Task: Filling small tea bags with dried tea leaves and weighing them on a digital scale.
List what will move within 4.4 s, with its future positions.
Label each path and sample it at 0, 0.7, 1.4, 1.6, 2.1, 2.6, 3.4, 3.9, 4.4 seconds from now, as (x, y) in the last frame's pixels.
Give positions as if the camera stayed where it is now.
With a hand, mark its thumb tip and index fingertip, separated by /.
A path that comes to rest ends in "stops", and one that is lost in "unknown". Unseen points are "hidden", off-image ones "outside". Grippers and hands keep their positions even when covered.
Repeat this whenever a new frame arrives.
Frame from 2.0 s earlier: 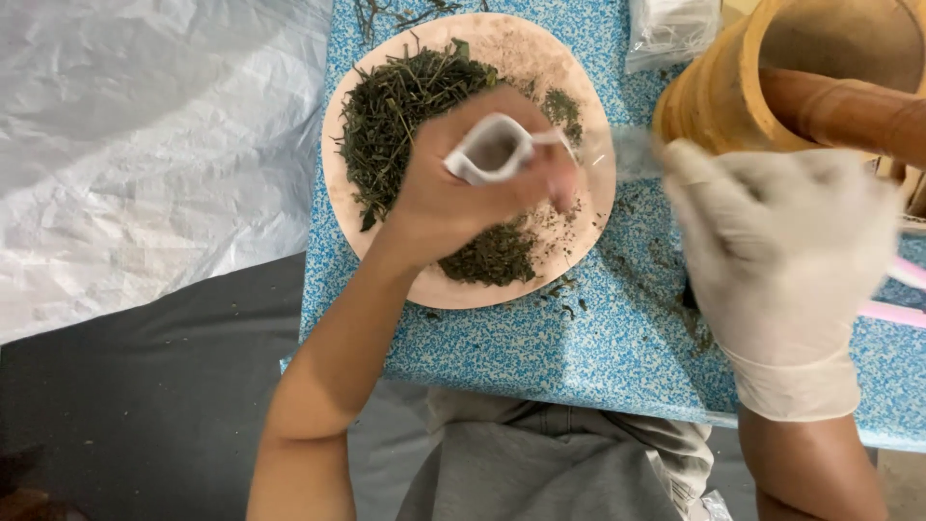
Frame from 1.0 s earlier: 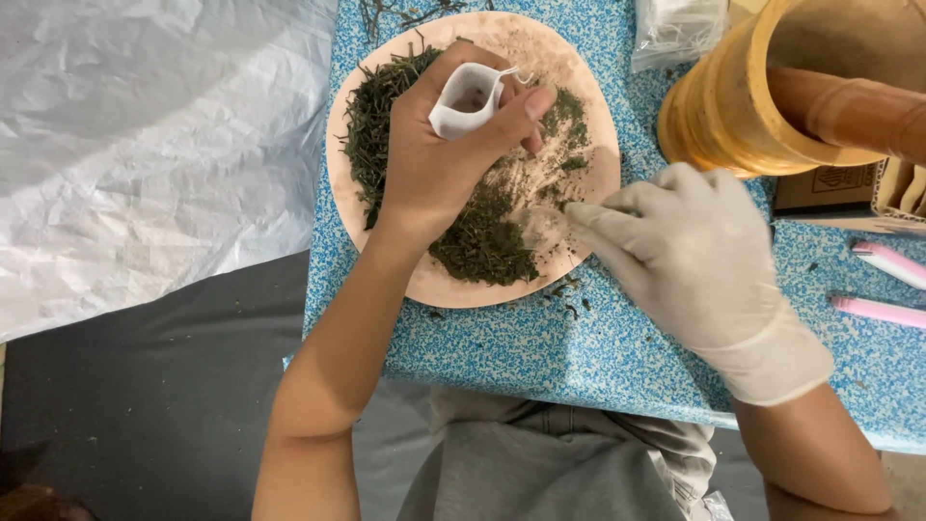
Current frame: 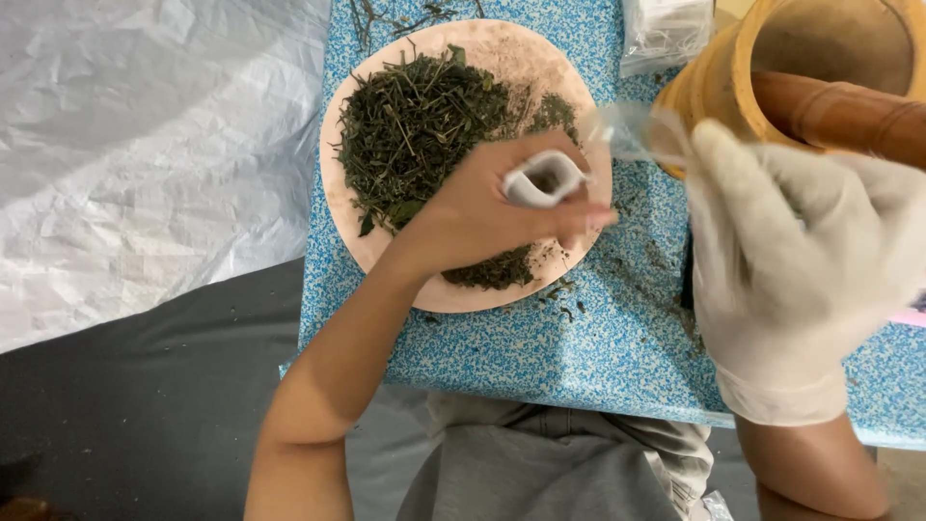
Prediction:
white drawstring tea bag: (546, 179) (568, 229) (780, 232) (780, 232) (780, 232) (780, 232) (780, 232) (780, 232) (774, 239)
clear plastic spoon: (666, 142) (607, 182) (562, 213) stops
left hand: (594, 213)/(580, 197) (616, 243)/(683, 208) (586, 157)/(609, 123) (582, 152)/(607, 136) (576, 153)/(596, 141) (578, 155)/(606, 145) (581, 157)/(608, 151) (579, 160)/(610, 153) (591, 177)/(620, 170)
right hand: (694, 150)/(704, 125) (598, 248)/(601, 225) (882, 242)/(888, 226) outside/(923, 217) (833, 232)/(798, 253) (871, 237)/(804, 279) (881, 231)/(836, 251) (799, 221)/(799, 276) (790, 231)/(786, 242)

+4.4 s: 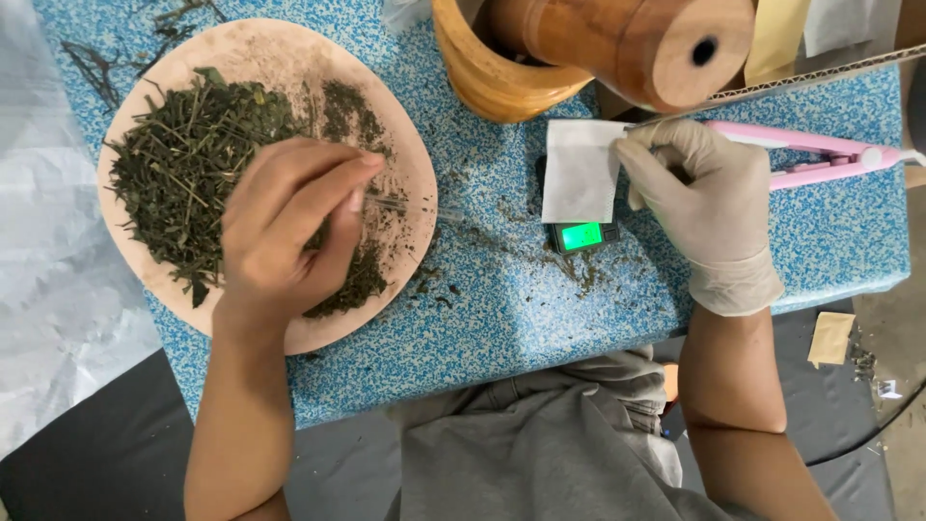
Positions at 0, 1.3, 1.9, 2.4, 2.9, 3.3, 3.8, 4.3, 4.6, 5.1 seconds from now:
white drawstring tea bag: (583, 171) (103, 184) (138, 185) (301, 216) (260, 249) (198, 257) (295, 264) (587, 166) (585, 154) (585, 154)
clear plastic spoon: (396, 207) (356, 195) (358, 206) (410, 151) (408, 154) (412, 155) (426, 191) (438, 223) stops
left hand: (356, 181)/(374, 165) (183, 158)/(129, 125) (228, 149)/(203, 140) (378, 223)/(382, 192) (359, 250)/(350, 242) (301, 260)/(309, 258) (357, 246)/(384, 214) (365, 224)/(382, 180) (367, 210)/(391, 168) (375, 188)/(395, 169)
right hand: (622, 143)/(624, 156) (386, 196)/(332, 185) (348, 222)/(367, 202) (420, 155)/(386, 134) (404, 144)/(380, 137) (421, 193)/(393, 153) (364, 269)/(340, 205) (600, 154)/(606, 164) (667, 138)/(682, 129) (647, 134)/(621, 103)

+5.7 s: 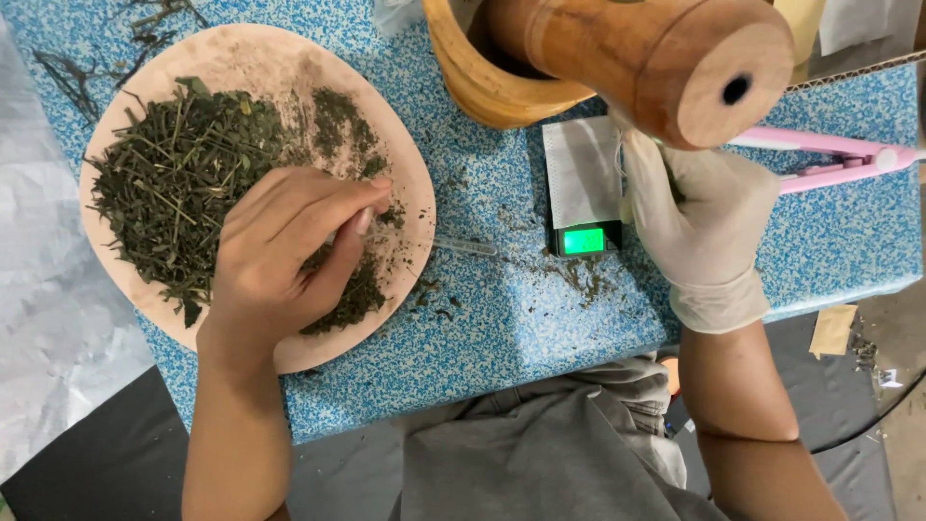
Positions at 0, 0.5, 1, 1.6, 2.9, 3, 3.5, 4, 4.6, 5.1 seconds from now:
plastic pack of empty tea bags: (398, 14) (398, 14) (398, 14) (398, 14) (398, 14) (398, 14) outside outside outside outside
left hand: (366, 211)/(383, 194) (368, 211)/(389, 197) (367, 211)/(391, 197) (367, 212)/(392, 197) (178, 184)/(165, 163) (128, 181)/(134, 205) (102, 198)/(183, 257) (120, 166)/(181, 232) (337, 48)/outside outside
right hand: (636, 135)/(653, 204) (619, 153)/(641, 153) (607, 156)/(628, 152) (612, 168)/(634, 168) (770, 267)/(727, 222) (570, 280)/(546, 249) outside outside (403, 94)/(363, 40) (369, 73)/outside

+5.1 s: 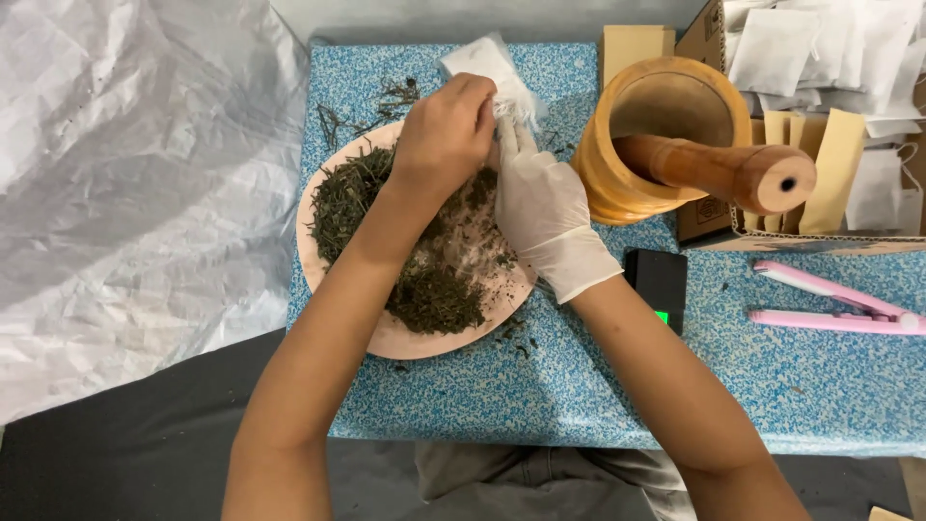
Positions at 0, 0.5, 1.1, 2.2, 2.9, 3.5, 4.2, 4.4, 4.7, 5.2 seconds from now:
white drawstring tea bag: hidden hidden hidden hidden hidden (517, 211) (532, 257) (542, 248) (544, 269) (544, 275)
plastic pack of empty tea bags: (489, 75) (477, 70) (471, 83) (486, 92) (488, 87) (491, 96) stops
left hand: (487, 102)/(490, 102) (485, 93)/(487, 85) (443, 90)/(478, 46) (439, 109)/(499, 77) (475, 126)/(520, 88) (466, 119)/(490, 49) (555, 265)/(569, 248) (559, 253)/(556, 242) (566, 270)/(552, 262) (556, 275)/(549, 269)
right hand: (517, 169)/(509, 110) (509, 135)/(496, 79) (477, 146)/(495, 110) (489, 115)/(504, 111) (496, 126)/(510, 133) (566, 243)/(556, 230) (574, 248)/(575, 225) (599, 245)/(619, 213) (567, 269)/(577, 248) (568, 281)/(584, 283)

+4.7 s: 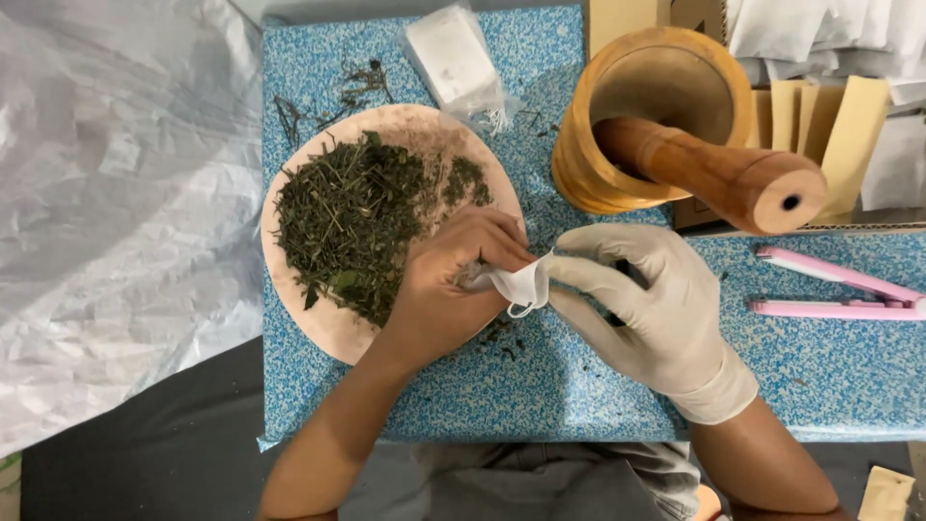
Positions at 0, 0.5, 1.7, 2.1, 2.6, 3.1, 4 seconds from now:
white drawstring tea bag: (518, 282) (520, 286) (500, 286) (467, 265) (340, 215) (332, 221) (338, 212)
clear plastic spoon: hidden hidden hidden hidden (505, 280) (505, 280) (484, 259)
left hand: (542, 282)/(526, 274) (533, 284)/(525, 279) (519, 264)/(521, 262) (524, 249)/(495, 252) (396, 186)/(377, 201) (374, 197)/(360, 202) (375, 190)/(355, 202)
right hand: (544, 280)/(552, 260) (547, 291)/(562, 297) (504, 305)/(530, 315) (541, 322)/(546, 297) (583, 288)/(572, 271) (487, 280)/(507, 256) (501, 270)/(456, 260)

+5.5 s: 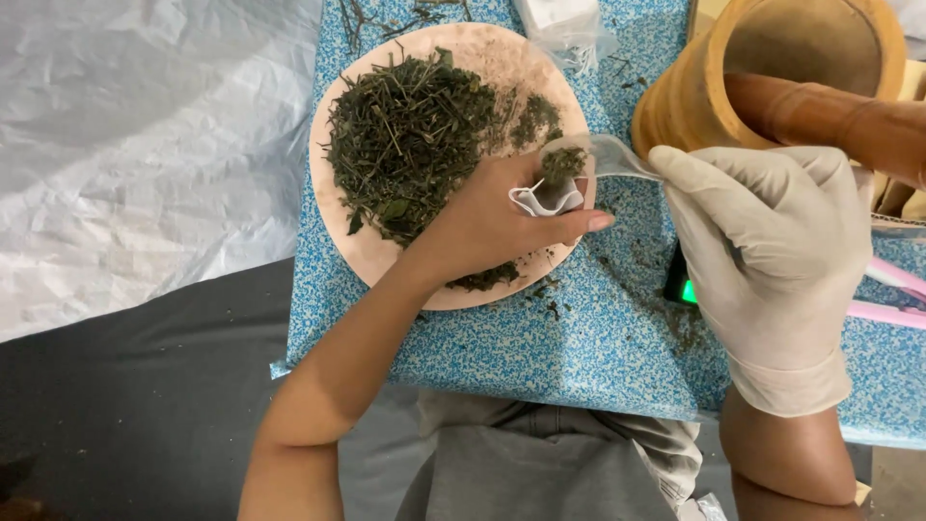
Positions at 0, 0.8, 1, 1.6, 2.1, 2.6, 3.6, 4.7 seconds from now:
white drawstring tea bag: (550, 197) (429, 123) (431, 125) (428, 124) (520, 176) (546, 197) (441, 134) (471, 144)
clear plastic spoon: (644, 166) (573, 189) (548, 193) (531, 228) (625, 190) (629, 174) (546, 203) (508, 218)
left hand: (603, 224)/(580, 219) (495, 111)/(474, 119) (496, 117)/(469, 129) (481, 97)/(466, 108) (563, 206)/(573, 161) (601, 222)/(581, 220) (456, 101)/(459, 67) (534, 135)/(513, 129)
right hand: (675, 167)/(661, 154) (587, 190)/(587, 176) (564, 192)/(547, 176) (546, 239)/(537, 219) (652, 199)/(645, 180) (654, 180)/(648, 167) (568, 220)/(561, 180) (536, 227)/(518, 211)

